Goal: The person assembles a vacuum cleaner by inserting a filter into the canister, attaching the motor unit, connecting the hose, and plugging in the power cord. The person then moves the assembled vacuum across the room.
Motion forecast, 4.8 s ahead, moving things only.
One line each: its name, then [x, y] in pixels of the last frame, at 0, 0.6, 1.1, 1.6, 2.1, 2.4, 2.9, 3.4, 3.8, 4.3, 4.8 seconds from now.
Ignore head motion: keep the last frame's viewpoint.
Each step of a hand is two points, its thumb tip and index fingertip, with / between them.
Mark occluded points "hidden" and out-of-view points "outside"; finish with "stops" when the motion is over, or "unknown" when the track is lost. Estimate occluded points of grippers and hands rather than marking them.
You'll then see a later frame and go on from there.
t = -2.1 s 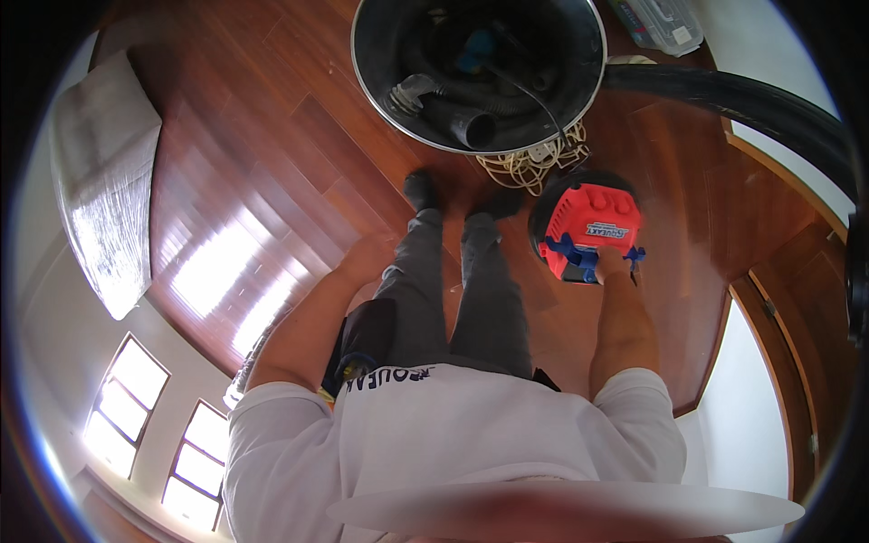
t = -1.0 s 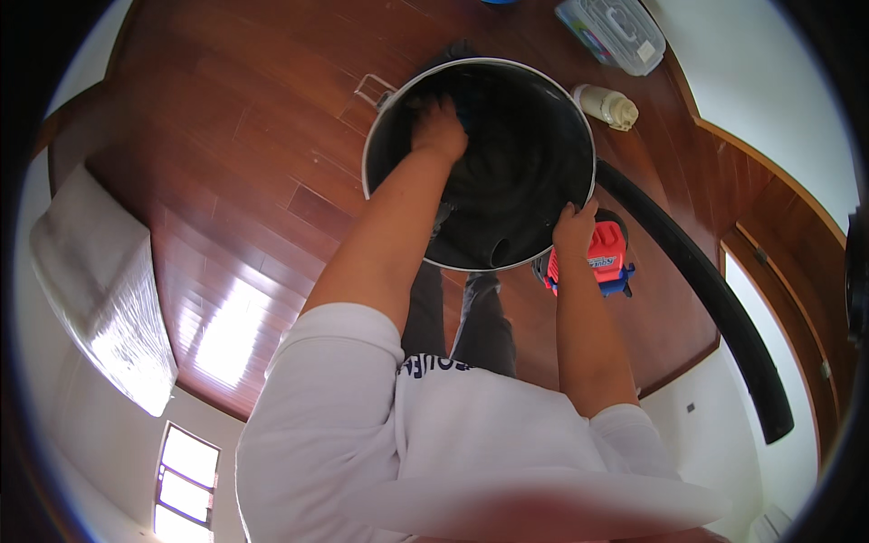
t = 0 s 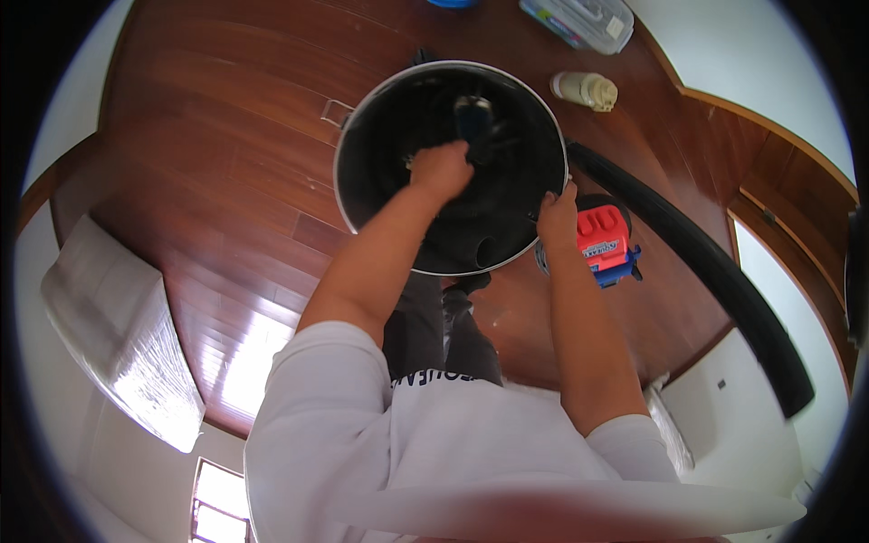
black power cord with blue and white socket: [472, 125] [619, 356] [494, 249] [460, 269] stops
black flexible vacuum hose: [478, 224] [478, 224] [478, 224] [478, 224] [469, 221] [469, 223] outside outside outside [589, 446] [562, 382]
left hand: [466, 167]/[460, 156] [581, 414]/[587, 401] [498, 274]/[500, 268] [487, 270]/[502, 250] [451, 254]/[471, 217] [463, 276]/[480, 222] outside outside outside [501, 418]/[514, 387] [341, 262]/[341, 248]
right hand: [546, 192]/[560, 178] [601, 328]/[595, 318] [563, 356]/[565, 342] [543, 323]/[547, 307] [525, 347]/[530, 332] [529, 362]/[533, 348] [534, 400]/[541, 390] [541, 424]/[555, 413] [532, 529]/[572, 535] [576, 479]/[600, 474] [530, 417]/[544, 404]

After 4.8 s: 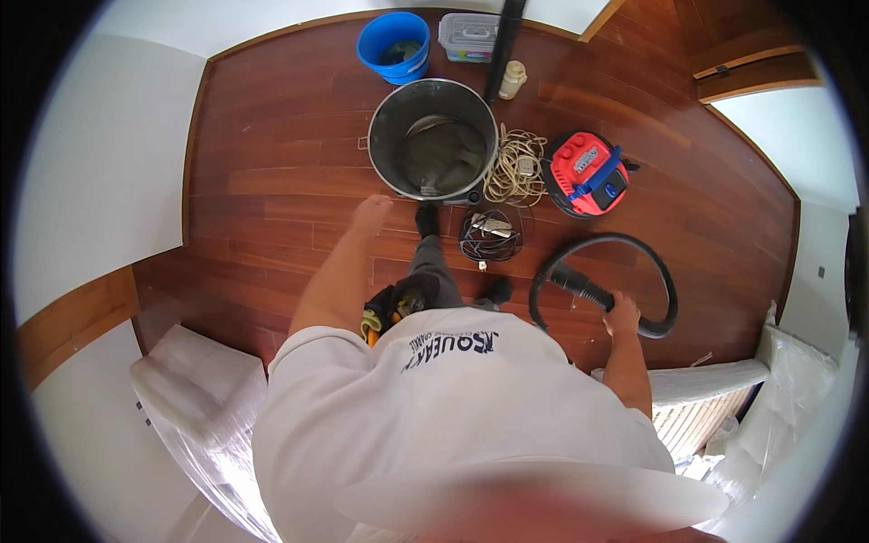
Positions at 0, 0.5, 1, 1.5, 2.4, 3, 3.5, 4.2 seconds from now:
black flexible vacuum hose: [618, 265] [543, 256] [541, 266] [538, 258] [558, 285] [549, 279] [545, 271] [542, 243]
gray cloth filter: [441, 156] [441, 156] [448, 167] [451, 150] [421, 103] [437, 132] [437, 150] [436, 156]
left hand: [391, 203]/[391, 201] [445, 162]/[446, 164] [490, 186]/[491, 191] [470, 154]/[470, 158] [369, 67]/[377, 68] [472, 182]/[469, 177] [463, 194]/[461, 188] [457, 205]/[464, 196]
right hand: [610, 314]/[615, 294] [554, 291]/[570, 278] [539, 296]/[556, 283] [542, 301]/[558, 286] [538, 323]/[553, 306] [539, 319]/[555, 304] [542, 305]/[555, 291] [469, 187]/[493, 186]

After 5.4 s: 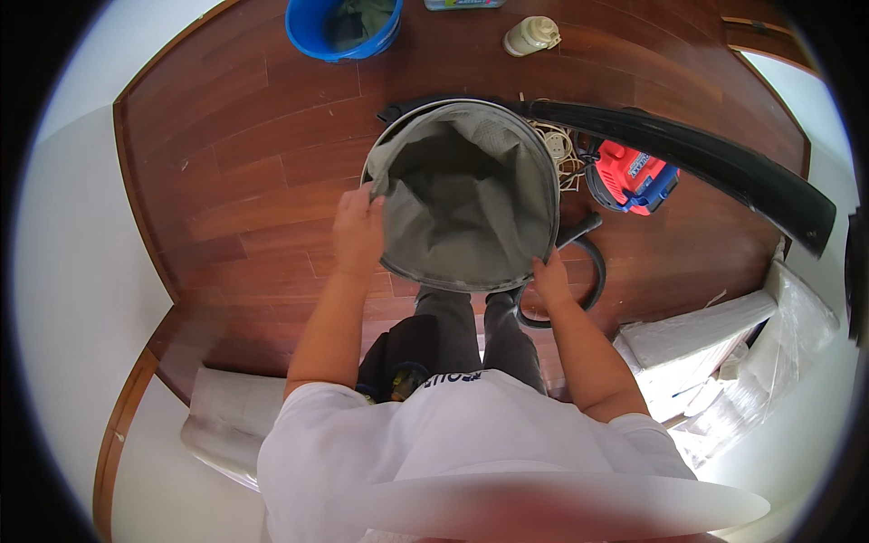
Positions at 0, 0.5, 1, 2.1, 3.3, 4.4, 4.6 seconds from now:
red vacuum motor unit with blue handle: [631, 174] [631, 174] [631, 174] [631, 174] [631, 174] [657, 211] [696, 277]
gray cloth filter: [462, 194] [460, 192] [467, 192] [461, 203] [531, 229] stops
left hand: [381, 196]/[374, 182] [366, 172]/[355, 152] [372, 180]/[361, 162] [424, 149]/[407, 112] [467, 275]/[451, 240] [515, 244]/[516, 215] [517, 242]/[514, 208]
right hand: [535, 258]/[546, 238] [537, 242]/[546, 228] [553, 240]/[556, 228] [505, 266]/[507, 281] [572, 308]/[568, 307] [676, 234]/[680, 223] [703, 314]/[713, 298]

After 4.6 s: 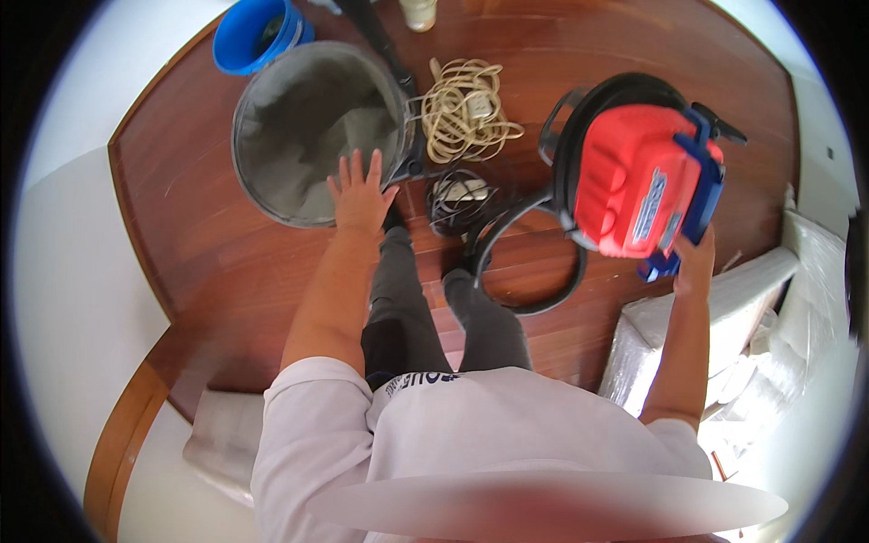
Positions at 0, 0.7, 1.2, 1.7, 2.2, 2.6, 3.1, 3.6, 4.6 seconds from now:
red vacuum motor unit with blue handle: [638, 174] [517, 242] [509, 252] [536, 222] [515, 188] [517, 188] [512, 191] [517, 185] [523, 187]
left hand: [394, 189]/[376, 151] [354, 228]/[323, 217] [370, 281]/[346, 263] [375, 315]/[346, 292] unknown
right hand: [677, 234]/[688, 210] [653, 362]/[674, 284] [639, 368]/[663, 292] [677, 323]/[676, 239] [637, 258]/[608, 182] [631, 272]/[603, 202] [602, 270]/[584, 198] [557, 271]/[546, 209] [562, 283]/[552, 223]

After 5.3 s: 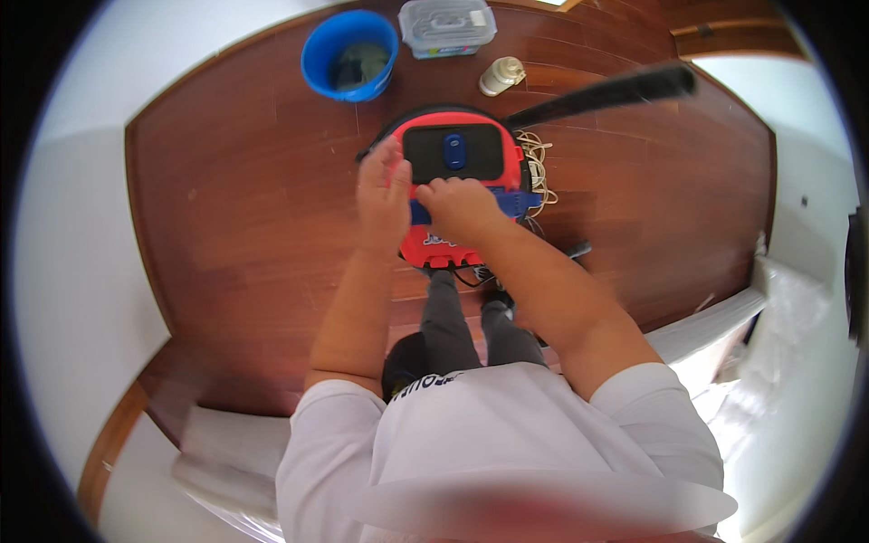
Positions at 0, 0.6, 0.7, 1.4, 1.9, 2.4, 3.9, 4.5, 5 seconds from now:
black power cord with blue and white socket: hidden [520, 250] [520, 250] [520, 250] [520, 250] [520, 250] [509, 250] [624, 325] [701, 349]
left hand: [399, 168]/[385, 145] [466, 155]/[446, 161] [459, 157]/[440, 161] [461, 161]/[446, 164] [456, 159]/[439, 159] [442, 150]/[433, 155] [439, 147]/[426, 148] [472, 148]/[451, 149] [476, 203]/[461, 164]
right hand: [434, 219]/[433, 201] [533, 229]/[530, 227] [521, 215]/[519, 213] [513, 174]/[496, 179] [493, 182]/[475, 189] [493, 294]/[497, 294] [490, 288]/[489, 288] [636, 370]/[632, 371] [728, 363]/[719, 360]

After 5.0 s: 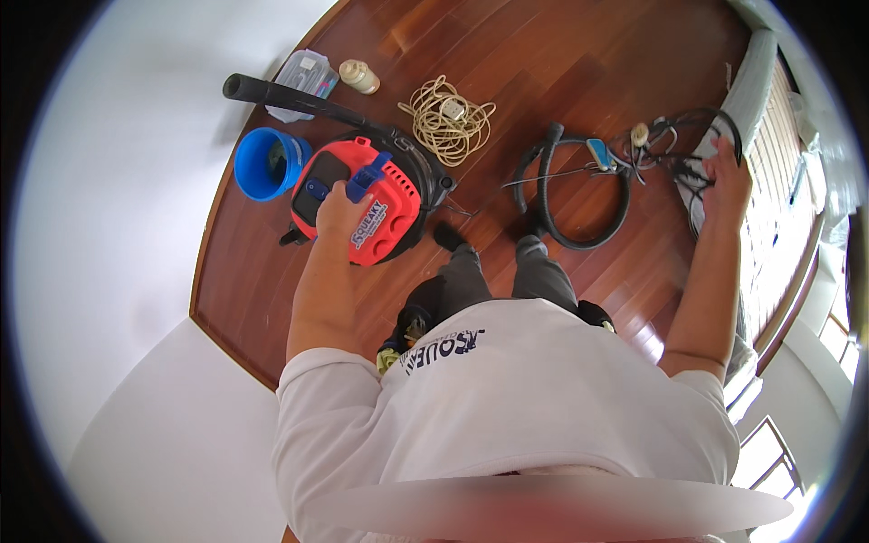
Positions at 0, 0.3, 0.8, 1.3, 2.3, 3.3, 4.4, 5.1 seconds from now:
black power cord with blue and white socket: [652, 149] [642, 93] [605, 84] [569, 118] [515, 172] stops
black flexible vacuum hose: [577, 183] [577, 183] [577, 183] [577, 183] [570, 190] [553, 253] stops
left hand: [370, 197]/[343, 183] [360, 201]/[334, 193] [347, 208]/[326, 204] [342, 216]/[322, 205] [322, 218]/[303, 211] unknown
right hand: [724, 137]/[715, 138] [706, 69]/[697, 71] [635, 51]/[636, 56] unknown

